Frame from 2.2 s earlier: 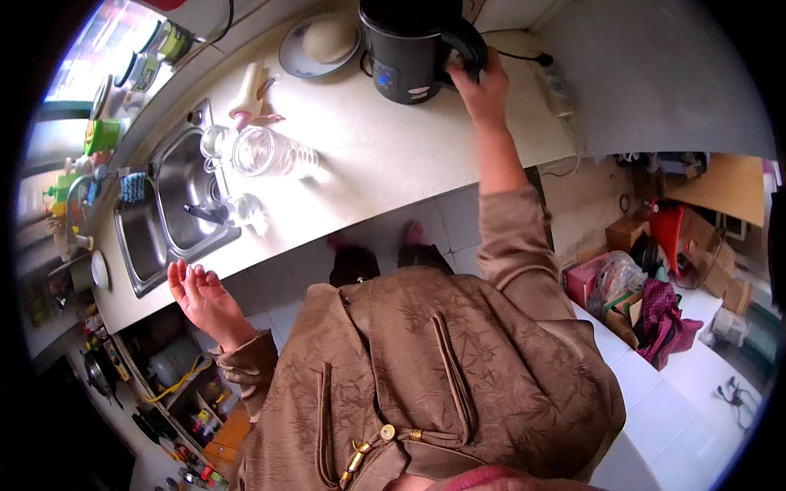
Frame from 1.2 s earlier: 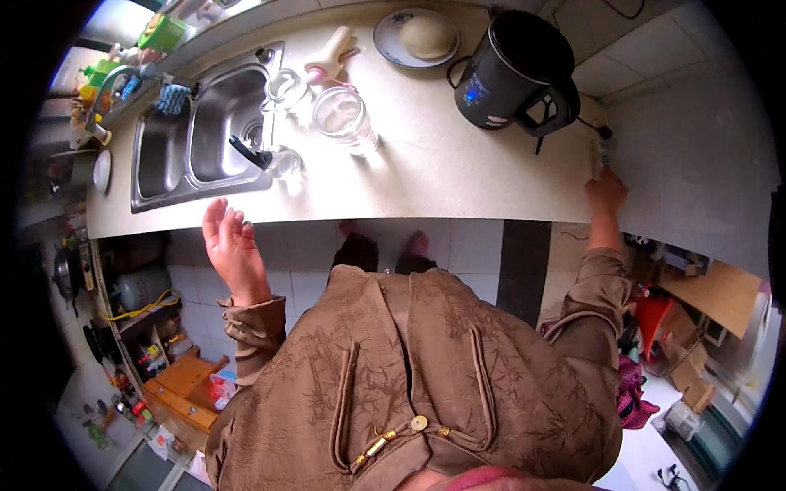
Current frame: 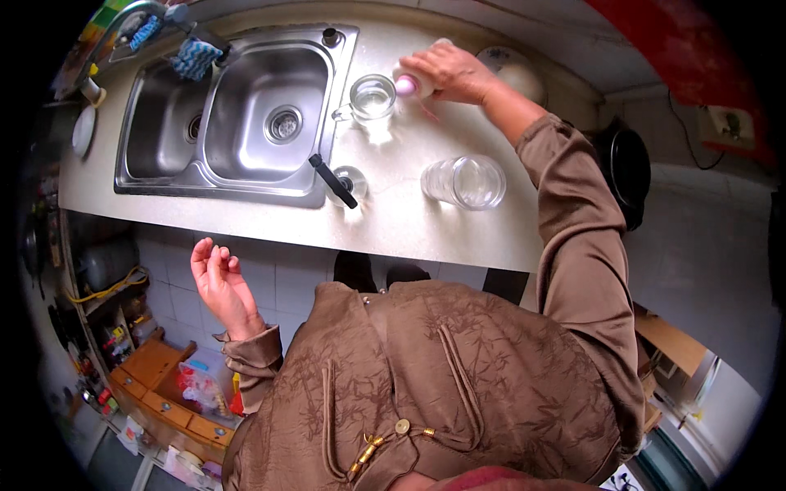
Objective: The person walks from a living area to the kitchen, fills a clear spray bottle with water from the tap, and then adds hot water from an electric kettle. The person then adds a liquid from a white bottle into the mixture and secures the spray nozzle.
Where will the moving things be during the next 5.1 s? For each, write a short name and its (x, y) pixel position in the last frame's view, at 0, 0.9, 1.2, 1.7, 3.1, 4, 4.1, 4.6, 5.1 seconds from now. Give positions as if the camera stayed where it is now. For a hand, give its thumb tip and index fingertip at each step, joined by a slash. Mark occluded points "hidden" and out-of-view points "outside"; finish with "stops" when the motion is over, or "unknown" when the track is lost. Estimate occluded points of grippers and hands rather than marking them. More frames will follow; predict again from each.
cream and pink bottle lid with filter tube and strap: (420, 76) (610, 219) (577, 221) (548, 268) (509, 162) (485, 167) stops
left hand: (212, 251)/(203, 240) (300, 249)/(297, 237) (394, 269)/(406, 266) (411, 274)/(420, 273) (459, 211)/(446, 158) (471, 203)/(455, 145) (469, 203)/(454, 146) (472, 206)/(454, 146) (477, 203)/(462, 147)
right hand: (434, 89)/(402, 60) (630, 270)/(636, 227) (604, 258)/(577, 217) (578, 288)/(551, 262) (480, 200)/(536, 148) (470, 209)/(496, 152) (478, 211)/(496, 152) (528, 199)/(520, 142) (492, 205)/(469, 151)

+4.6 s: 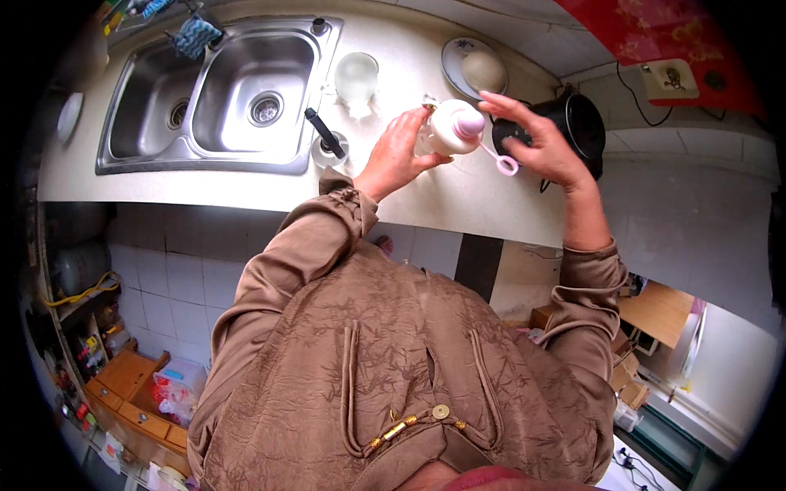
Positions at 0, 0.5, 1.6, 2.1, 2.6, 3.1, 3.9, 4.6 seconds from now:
right hand: (497, 142)/(486, 95) (466, 150)/(445, 102) (455, 149)/(454, 81) (486, 136)/(485, 133) (441, 152)/(481, 91) (444, 151)/(466, 90) (438, 148)/(460, 87) (447, 154)/(465, 92)

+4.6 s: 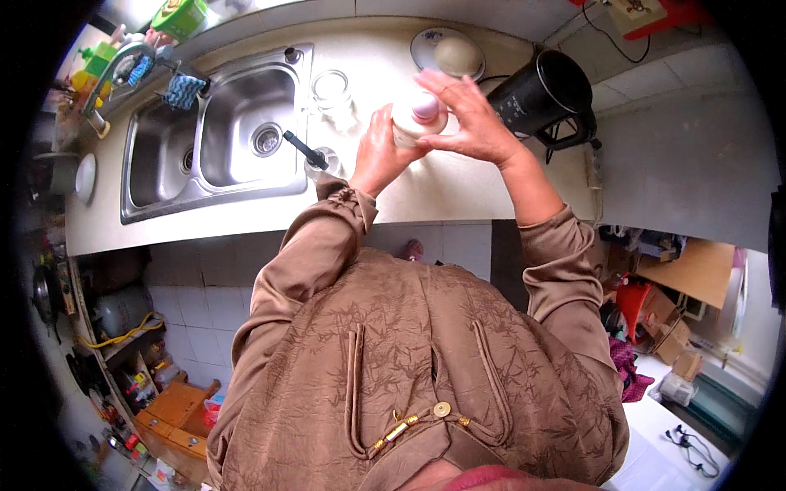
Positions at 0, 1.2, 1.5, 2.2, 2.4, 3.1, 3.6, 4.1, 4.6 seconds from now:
left hand: (427, 147)/(400, 103) (424, 134)/(401, 105) (425, 151)/(381, 87) (411, 153)/(401, 105) (413, 147)/(421, 138) (429, 115)/(426, 99) (432, 121)/(433, 103) (430, 109)/(427, 105) (422, 91)/(418, 88)
right hand: (422, 143)/(423, 79) (387, 129)/(431, 77) (404, 131)/(424, 63) (439, 133)/(435, 103) (438, 152)/(438, 131) (449, 122)/(445, 107) (444, 122)/(444, 103) (441, 123)/(446, 112) (440, 129)/(448, 124)

